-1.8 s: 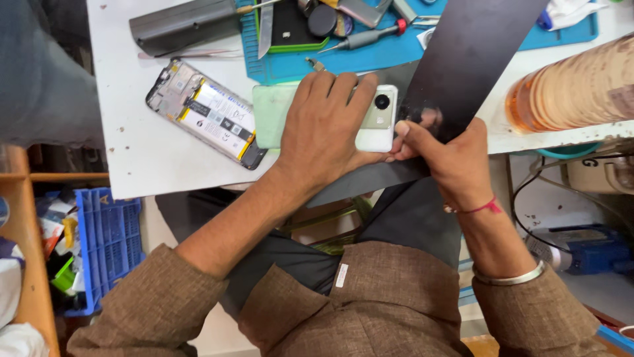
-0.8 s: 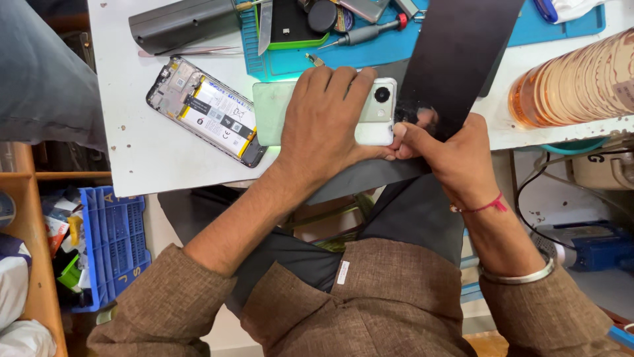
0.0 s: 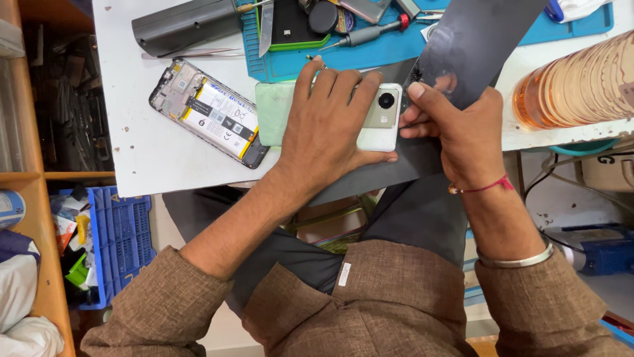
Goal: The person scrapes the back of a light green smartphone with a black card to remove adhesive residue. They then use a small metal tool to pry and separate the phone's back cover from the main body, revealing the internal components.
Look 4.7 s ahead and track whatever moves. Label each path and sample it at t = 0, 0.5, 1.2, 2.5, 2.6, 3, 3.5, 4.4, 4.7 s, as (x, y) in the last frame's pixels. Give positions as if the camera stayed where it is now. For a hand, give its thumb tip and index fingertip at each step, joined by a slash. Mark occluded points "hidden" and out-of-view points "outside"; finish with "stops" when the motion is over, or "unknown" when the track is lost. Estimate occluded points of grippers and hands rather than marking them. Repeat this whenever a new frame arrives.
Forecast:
glossy black card: (477, 40) (453, 39) (455, 30) (461, 55) (462, 57) (462, 57) (464, 58) (475, 63) (474, 64)
left hand: (390, 160)/(376, 74) (389, 161)/(386, 73) (391, 161)/(389, 63) (386, 155)/(398, 64) (387, 153)/(398, 64) (387, 153)/(396, 64) (382, 153)/(396, 70) (389, 151)/(396, 63) (392, 152)/(395, 70)
right hand: (418, 84)/(425, 90) (406, 103)/(424, 101) (410, 102)/(427, 99) (411, 125)/(427, 110) (408, 125)/(423, 110) (404, 127)/(423, 115) (404, 131)/(421, 120) (402, 125)/(414, 118) (402, 133)/(412, 117)

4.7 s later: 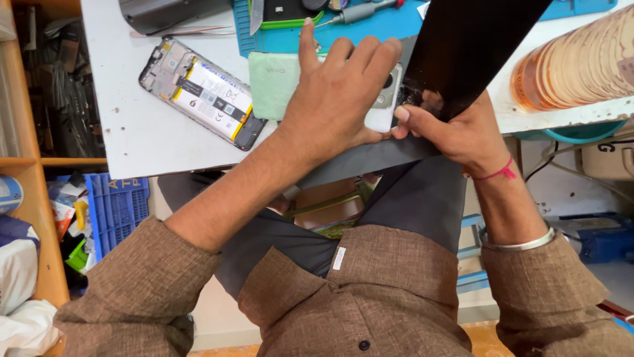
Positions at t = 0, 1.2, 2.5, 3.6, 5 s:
glossy black card: (473, 38) (463, 49) (478, 39) (464, 44) (468, 46)
left hand: (389, 134)/(391, 45) (390, 133)/(388, 41) (377, 125)/(393, 36) (376, 129)/(399, 47) (385, 125)/(386, 41)
right hand: (399, 112)/(409, 96) (397, 119)/(403, 95) (401, 86)/(405, 96) (398, 112)/(404, 99) (398, 113)/(403, 117)

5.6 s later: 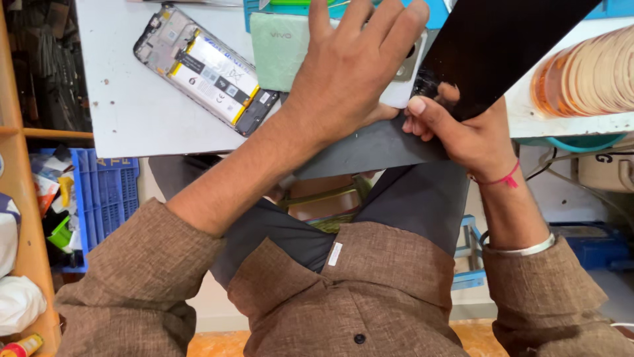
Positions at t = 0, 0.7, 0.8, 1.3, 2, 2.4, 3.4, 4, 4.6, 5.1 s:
light green smartphone (main body): (335, 60) (341, 36) (352, 35) (351, 49) (348, 55) (350, 52) (382, 51) (376, 38) (372, 34) (371, 30)
light green phone back cover: (335, 60) (341, 36) (352, 35) (351, 49) (348, 55) (350, 52) (378, 54) (373, 43) (369, 37) (369, 35)
glossy black card: (500, 38) (523, 31) (531, 25) (532, 25) (511, 34) (516, 38) outside outside (623, 22) (608, 31)
left hand: (400, 95)/(416, 9) (414, 79)/outside (417, 76)/outside (412, 82)/outside (422, 90)/(439, 14) (426, 87)/(439, 0) (469, 55)/outside (434, 55)/outside (434, 49)/outside (431, 57)/outside
right hand: (413, 99)/(415, 108) (415, 104)/(431, 119) (418, 105)/(423, 116) (433, 93)/(439, 105) (411, 101)/(430, 101) (409, 101)/(432, 106) (454, 76)/(493, 82) (457, 37)/outside (434, 64)/(458, 49) (427, 66)/(452, 50)

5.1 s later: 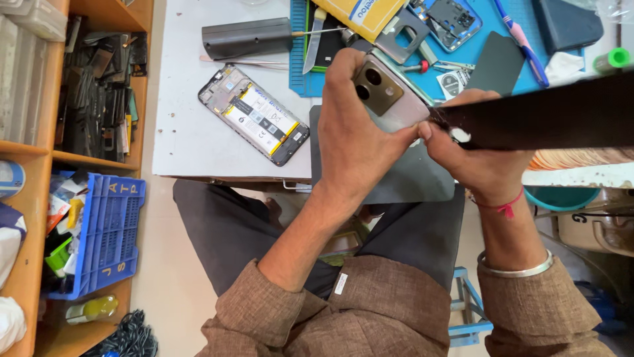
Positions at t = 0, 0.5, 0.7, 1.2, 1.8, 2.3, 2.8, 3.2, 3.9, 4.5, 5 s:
light green smartphone (main body): (383, 99) (380, 112) (379, 110) (378, 103) (386, 106) (388, 103) (384, 108) (384, 109) (383, 114) (384, 110) (383, 109)
light green phone back cover: (381, 102) (371, 119) (370, 116) (372, 108) (374, 119) (378, 116) (373, 125) (374, 124) (373, 129) stops
glossy black card: (545, 114) (473, 237) (466, 233) (544, 103) (493, 214) (534, 138) (510, 168) (494, 174) (487, 165) (474, 197) (493, 140)
left hand: (425, 120)/(359, 57) (420, 125)/(350, 71) (423, 126)/(348, 74) (416, 143)/(347, 58) (392, 129)/(399, 98) (389, 132)/(404, 95) (387, 129)/(391, 103) (383, 134)/(397, 103) (391, 146)/(391, 104) (392, 145)/(386, 111) (392, 141)/(384, 111)
right hand: (422, 127)/(441, 117) (417, 156)/(421, 138) (421, 160)/(421, 138) (412, 145)/(423, 128) (416, 145)/(422, 131) (407, 143)/(418, 130) (399, 143)/(430, 154) (398, 146)/(428, 152) (393, 154)/(409, 157) (386, 157)/(410, 157) (387, 159)/(394, 152)

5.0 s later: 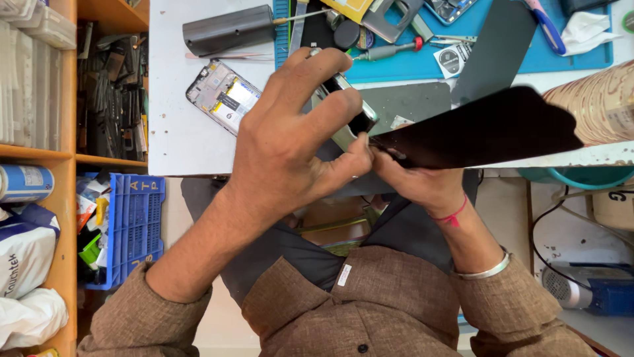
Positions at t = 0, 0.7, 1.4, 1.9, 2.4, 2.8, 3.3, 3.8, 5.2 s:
light green smartphone (main body): (349, 105) (349, 109) (344, 111) (343, 112) (338, 108) (344, 104) (340, 89) (360, 72) (411, 143)
light green phone back cover: (337, 127) (338, 129) (333, 127) (329, 125) (319, 127) (321, 129) (314, 111) (282, 100) (257, 189)
glossy black card: (480, 131) (443, 194) (425, 185) (409, 190) (381, 172) (481, 119) (350, 22) stops
left hand: (363, 138)/(348, 108) (360, 140)/(345, 111) (354, 139)/(341, 112) (349, 145)/(340, 115) (339, 143)/(336, 103) (337, 142)/(334, 100) (327, 119)/(321, 65) (292, 118)/(237, 1) (175, 151)/(204, 25)
right hand: (370, 154)/(376, 147) (360, 154)/(382, 151) (360, 158)/(378, 155) (363, 175)/(377, 161) (363, 184)/(374, 164) (396, 153)/(407, 151) (408, 110)/(452, 58) (364, 95)/(364, 93) (434, 145)/(408, 138)

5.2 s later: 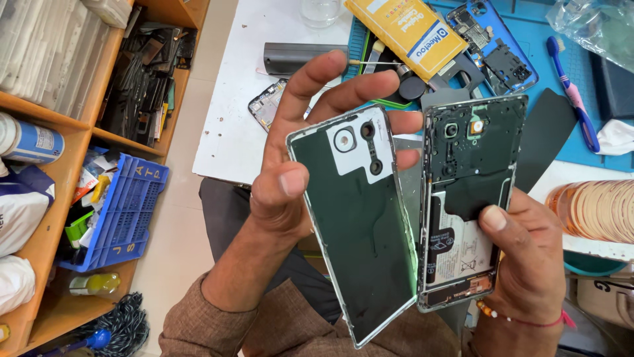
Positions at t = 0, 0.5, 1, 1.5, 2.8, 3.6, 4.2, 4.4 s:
light green smartphone (main body): (468, 203) (469, 211) (467, 211) (469, 211) (464, 156) (485, 152) (470, 160) (464, 172)
light green phone back cover: (355, 223) (355, 231) (361, 226) (365, 223) (359, 173) (369, 124) stops
left hand: (301, 175)/(337, 66) (302, 191)/(331, 63) (309, 186)/(339, 63) (315, 178)/(346, 64) (386, 111)/(381, 93) (407, 87)/(389, 57) (367, 162)/(369, 135) (353, 172)/(362, 145)
right hand: (493, 212)/(463, 198) (494, 229)/(470, 206) (495, 230)/(474, 208) (495, 229)/(474, 207) (483, 161)/(468, 149) (505, 159)/(486, 145) (487, 167)/(471, 154) (479, 183)/(461, 169)

